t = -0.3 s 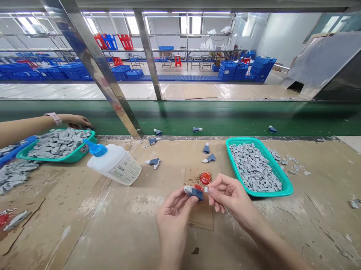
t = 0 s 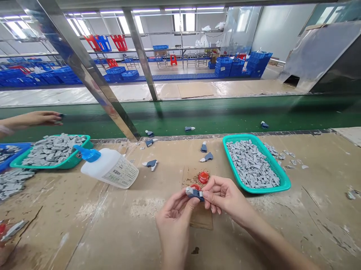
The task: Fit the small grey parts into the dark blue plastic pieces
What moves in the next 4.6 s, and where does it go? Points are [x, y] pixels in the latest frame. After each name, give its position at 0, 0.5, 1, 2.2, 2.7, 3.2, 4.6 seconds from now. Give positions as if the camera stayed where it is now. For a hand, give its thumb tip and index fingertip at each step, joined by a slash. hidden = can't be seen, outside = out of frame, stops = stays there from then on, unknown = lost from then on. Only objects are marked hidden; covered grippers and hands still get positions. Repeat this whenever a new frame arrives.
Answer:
dark blue plastic piece with grey tip: [194, 194] [205, 185] [199, 126] [187, 125] [187, 125] [187, 125] hidden
dark blue plastic piece with grey tip: [190, 128] [190, 128] [190, 128] [178, 177] [169, 195] [171, 198] [199, 191]
small grey part: [201, 194] [207, 189] hidden hidden hidden hidden hidden
small grey part: hidden hidden hidden [233, 163] [206, 174] [207, 175] [205, 194]
left hand: [197, 199]/[189, 190] [209, 197]/[203, 179] [200, 131]/[200, 125] [184, 179]/[175, 166] [174, 197]/[164, 190] [175, 200]/[167, 194] [206, 198]/[198, 186]
right hand: [201, 192]/[205, 195] [208, 188]/[209, 191] [243, 157]/[245, 158] [240, 159]/[233, 164] [207, 176]/[208, 178] [208, 174]/[209, 177] [205, 196]/[210, 195]

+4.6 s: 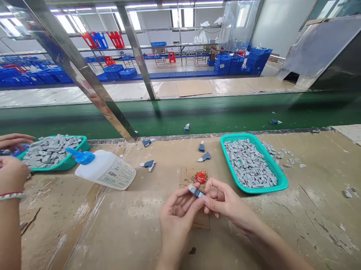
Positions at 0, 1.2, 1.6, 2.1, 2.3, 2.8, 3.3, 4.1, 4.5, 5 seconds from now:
dark blue plastic piece with grey tip: [196, 192] hidden [106, 126] stops
dark blue plastic piece with grey tip: [187, 127] hidden hidden hidden hidden [151, 207] [157, 204] [183, 202] [192, 199] [177, 130]
small grey part: hidden hidden hidden hidden hidden [201, 177] [203, 176] [195, 200] [198, 201] hidden
left hand: [202, 200]/[194, 188] [169, 122]/[169, 124] unknown
right hand: [201, 198]/[206, 196] [251, 141]/[248, 137] [297, 133]/[287, 127] unknown

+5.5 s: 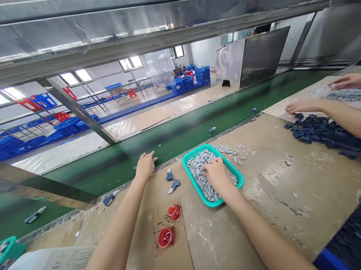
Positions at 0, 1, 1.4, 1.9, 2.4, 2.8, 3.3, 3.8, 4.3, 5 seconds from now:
dark blue plastic piece with grey tip: [121, 185] [54, 222] stops
dark blue plastic piece with grey tip: [189, 156] [143, 263] [154, 259] [162, 251] [176, 240] [180, 242] [174, 221] [146, 171] [137, 173] [126, 175]
dark blue plastic piece with grey tip: [212, 130] [212, 130] [212, 130] [212, 130] [212, 130] [212, 130] [212, 130] [212, 130] [212, 130] [140, 203]
small grey part: hidden [171, 221] [172, 217] [170, 221] [160, 251] [167, 251] hidden hidden hidden hidden
left hand: [156, 158]/[154, 154] outside outside outside/[133, 268] [160, 261]/[150, 254] [164, 262]/[156, 254] [172, 238]/[163, 215] [147, 177]/[144, 166] [154, 161]/[151, 156] [140, 210]/[140, 198]
right hand: [206, 170]/[204, 172] [173, 216]/[173, 219] [171, 215]/[177, 215] [169, 220]/[175, 219] [157, 251]/[168, 248] [161, 253]/[171, 241] [166, 231]/[165, 227] [204, 181]/[205, 177] [205, 181]/[207, 180] [188, 192]/[184, 192]

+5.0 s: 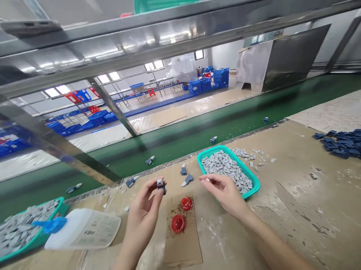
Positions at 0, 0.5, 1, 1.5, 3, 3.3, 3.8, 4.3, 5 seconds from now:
dark blue plastic piece with grey tip: [161, 185] [135, 249] [132, 252] [152, 244] [179, 199] [158, 174] hidden hidden [123, 175]
dark blue plastic piece with grey tip: [213, 140] [213, 140] [213, 140] [213, 140] [213, 140] [213, 140] [213, 140] [198, 165] [145, 251]
small grey part: [207, 179] [189, 205] [186, 205] [181, 220] hidden hidden hidden hidden hidden
left hand: [162, 190]/[162, 180] [143, 249]/[140, 238] [145, 250]/[142, 241] [168, 242]/[158, 243] [181, 202]/[179, 190] [161, 173]/[159, 169] [161, 156]/[158, 152] [154, 162]/[151, 159] [136, 256]/[130, 244]
right hand: [204, 182]/[199, 182] [187, 208]/[190, 204] [184, 206]/[189, 207] [181, 219]/[185, 222] [211, 179]/[210, 184] [230, 175]/[225, 171] [215, 173]/[211, 175] [210, 175]/[209, 177] [183, 216]/[185, 216]

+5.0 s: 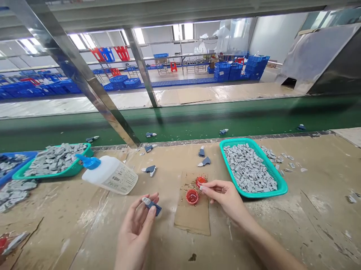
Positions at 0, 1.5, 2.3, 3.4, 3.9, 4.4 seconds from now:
dark blue plastic piece with grey tip: [152, 205] [192, 196] [215, 189] hidden [159, 134] [159, 134]
dark blue plastic piece with grey tip: [223, 131] [223, 131] [223, 131] [167, 133] [170, 147] [160, 204]
small grey part: [201, 187] [201, 197] [210, 197] hidden hidden hidden
small grey part: hidden hidden hidden hidden [219, 181] [205, 185]
left hand: [156, 207]/[149, 196] [195, 203]/[186, 196] [208, 199]/[202, 190] [174, 132]/[171, 127] [178, 146]/[178, 143] [167, 204]/[160, 197]
right hand: [204, 188]/[202, 190] [201, 195]/[206, 201] [211, 195]/[207, 192] [241, 159]/[241, 164] [220, 183]/[218, 181] [206, 185]/[206, 188]

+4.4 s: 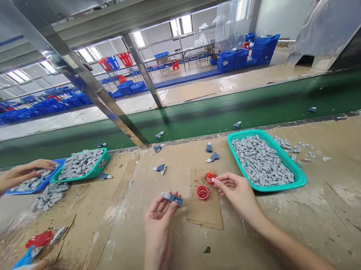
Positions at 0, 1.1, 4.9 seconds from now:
dark blue plastic piece with grey tip: [173, 199] [195, 199] [135, 143]
dark blue plastic piece with grey tip: [237, 124] [237, 124] [162, 209]
small grey part: [213, 180] [205, 197] hidden
left hand: [177, 199]/[170, 193] [204, 203]/[193, 194] [160, 216]/[157, 208]
right hand: [214, 180]/[215, 183] [207, 196]/[212, 201] unknown

